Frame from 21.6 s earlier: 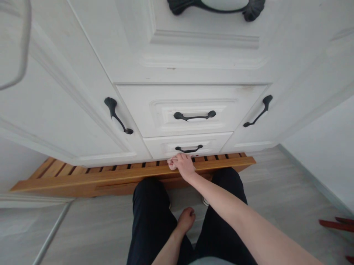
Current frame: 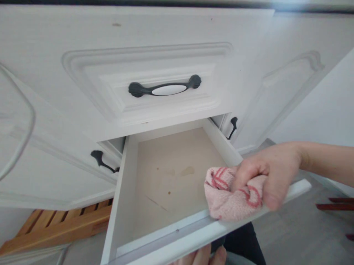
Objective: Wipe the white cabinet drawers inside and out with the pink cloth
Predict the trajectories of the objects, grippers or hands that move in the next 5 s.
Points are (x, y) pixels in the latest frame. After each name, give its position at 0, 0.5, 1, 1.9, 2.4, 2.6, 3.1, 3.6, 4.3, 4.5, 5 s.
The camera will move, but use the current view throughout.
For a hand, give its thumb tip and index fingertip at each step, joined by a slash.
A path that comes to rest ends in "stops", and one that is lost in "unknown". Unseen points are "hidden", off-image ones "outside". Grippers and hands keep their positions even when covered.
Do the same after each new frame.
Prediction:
pink cloth with red pattern: (232, 195) (318, 185) (291, 206) (217, 155) (217, 137) (192, 129) (116, 142) (143, 161) (138, 174) (134, 183) (90, 167)
white drawer with black handle: hidden hidden hidden (179, 159) (173, 146) (174, 143) (174, 143) (174, 143) (174, 143) (174, 144) (176, 159)
right hand: (274, 222)/(250, 211) (320, 188)/(326, 186) (258, 217)/(265, 193) (214, 163)/(221, 146) (209, 142)/(221, 126) (184, 141)/(188, 127) (108, 160)/(91, 152) (132, 177)/(124, 173) (129, 188)/(130, 178) (130, 189)/(126, 180) (89, 179)/(81, 169)

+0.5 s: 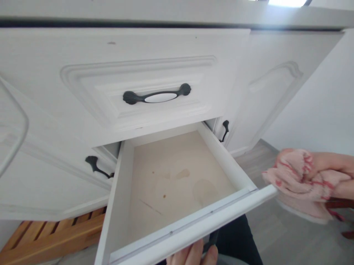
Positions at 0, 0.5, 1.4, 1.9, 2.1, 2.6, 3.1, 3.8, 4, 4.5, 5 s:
pink cloth with red pattern: (301, 183) (277, 203) (209, 157) (209, 140) (186, 133) (112, 147) (138, 165) (134, 178) (129, 188) (85, 172) hidden
white drawer with black handle: hidden hidden (174, 162) (168, 150) (169, 147) (169, 147) (169, 147) (169, 147) (169, 148) (170, 162) (172, 162)
right hand: (303, 185)/(309, 183) (248, 216)/(254, 192) (207, 165)/(213, 149) (202, 145)/(213, 130) (178, 144)/(182, 131) (103, 165)/(87, 158) (128, 182)/(120, 178) (124, 193)/(125, 183) (125, 194)/(121, 185) (84, 185)/(76, 174) unknown

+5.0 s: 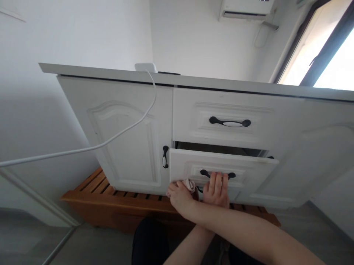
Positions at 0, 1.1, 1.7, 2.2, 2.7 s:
pink cloth with red pattern: hidden (264, 169) (247, 196) (226, 210) (256, 192)
white drawer with black handle: (218, 171) (220, 168) (221, 169) (221, 170) (218, 163)
left hand: (222, 191)/(225, 176) (221, 190)/(226, 178) (223, 190)/(226, 178) (222, 193)/(227, 179) (217, 186)/(224, 173)

